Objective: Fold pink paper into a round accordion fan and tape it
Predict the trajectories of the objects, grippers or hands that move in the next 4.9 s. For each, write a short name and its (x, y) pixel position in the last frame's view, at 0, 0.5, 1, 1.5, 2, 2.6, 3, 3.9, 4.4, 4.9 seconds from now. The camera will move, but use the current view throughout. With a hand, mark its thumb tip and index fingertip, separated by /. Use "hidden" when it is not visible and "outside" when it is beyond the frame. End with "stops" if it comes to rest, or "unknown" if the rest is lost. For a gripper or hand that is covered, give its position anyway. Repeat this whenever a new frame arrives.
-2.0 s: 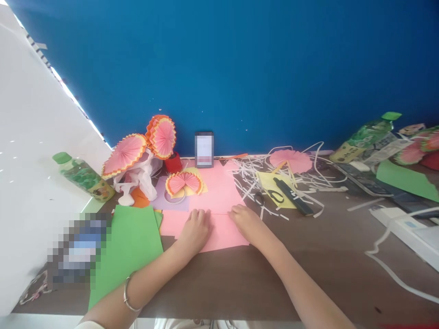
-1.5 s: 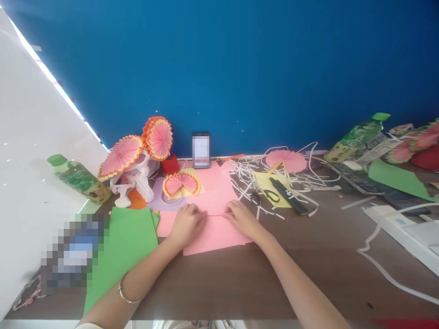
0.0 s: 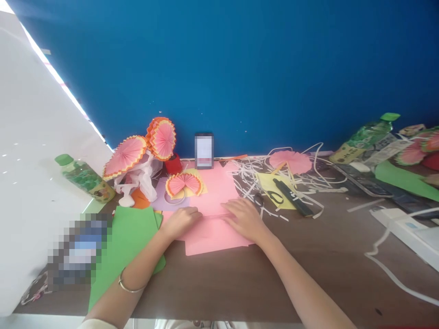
left hand: (198, 216)/(199, 219) (201, 217)/(206, 216) (202, 218)/(207, 218) (201, 218)/(205, 219) (202, 219)/(206, 221) (197, 215)/(203, 218) (198, 215)/(201, 217) (201, 213)/(199, 216) (200, 211)/(197, 214) (197, 209)/(201, 207)
right hand: (223, 215)/(220, 209) (220, 216)/(217, 216) (219, 215)/(218, 218) (219, 216)/(219, 220) (216, 216)/(216, 219) (213, 214)/(215, 217) (212, 213)/(214, 217) stops

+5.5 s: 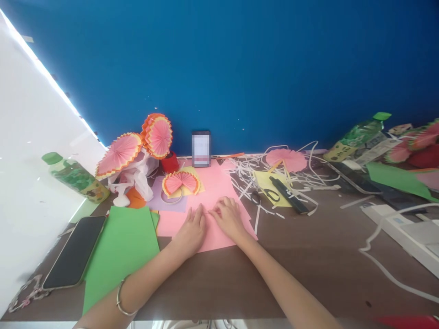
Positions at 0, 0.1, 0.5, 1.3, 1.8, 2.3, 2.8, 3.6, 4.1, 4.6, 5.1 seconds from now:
left hand: (199, 227)/(207, 218) (203, 228)/(209, 217) (210, 228)/(208, 212) (212, 230)/(210, 211) (213, 229)/(210, 211) (213, 229)/(211, 210) (212, 227)/(209, 210) stops
right hand: (210, 209)/(214, 214) (211, 209)/(215, 213) (212, 209)/(215, 212) (215, 208)/(219, 212) (217, 207)/(222, 213) (218, 207)/(223, 214) (219, 206)/(224, 214) (223, 207)/(228, 212) (227, 206)/(233, 213) (228, 206)/(236, 213) (237, 198)/(236, 199)

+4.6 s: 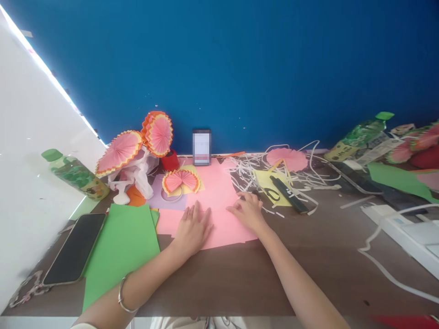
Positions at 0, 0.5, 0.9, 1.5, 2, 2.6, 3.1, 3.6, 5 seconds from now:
white tape roll: (171, 193) (171, 193) (171, 193) (171, 193) (172, 194) (178, 197) (199, 202) (222, 212) (206, 206)
left hand: (210, 224)/(209, 208) (210, 225)/(209, 208) (209, 224)/(208, 208) (206, 219)/(208, 205) (175, 202)/(176, 201) (176, 198)/(178, 196) (188, 203)/(190, 206) (213, 228)/(216, 223) (207, 221)/(210, 224)
right hand: (228, 204)/(236, 212) (237, 197)/(237, 198) (228, 202)/(231, 193) (222, 207)/(222, 207) (224, 205)/(221, 206) (223, 205)/(220, 209) (219, 207)/(216, 195) (225, 203)/(221, 196) (218, 212)/(213, 212)

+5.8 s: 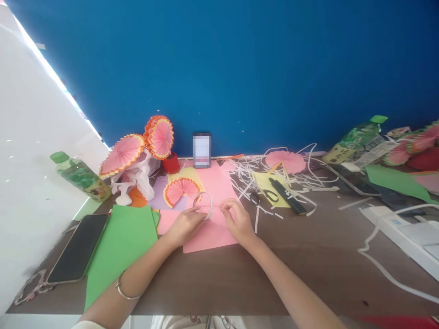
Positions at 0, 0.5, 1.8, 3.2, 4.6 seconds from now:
white tape roll: (203, 206) (201, 205) (180, 197) (180, 196) (200, 206)
left hand: (204, 220)/(209, 220) (201, 219)/(201, 218) (181, 206)/(186, 204) (185, 203)/(184, 206) (204, 220)/(208, 221)
right hand: (223, 208)/(222, 211) (230, 200)/(231, 198) (230, 205)/(228, 208) (233, 205)/(232, 209) (217, 217)/(211, 217)

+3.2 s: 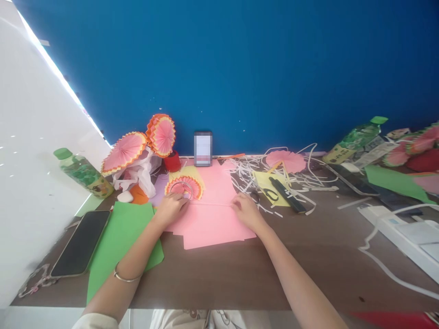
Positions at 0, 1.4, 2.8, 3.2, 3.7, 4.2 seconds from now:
white tape roll: (181, 194) (201, 203) (147, 189) (187, 182) stops
thin strip of tape: hidden hidden hidden (248, 189) (246, 194) (215, 193)
left hand: (186, 201)/(185, 204) (205, 217)/(209, 219) (163, 191)/(159, 191) (208, 200)/(207, 198) (228, 198)/(227, 196) (212, 190)/(208, 188)
right hand: (233, 204)/(232, 207) (218, 214)/(212, 215) (243, 197)/(242, 197) (252, 190)/(254, 188) (265, 196)/(265, 193) (224, 196)/(223, 194)

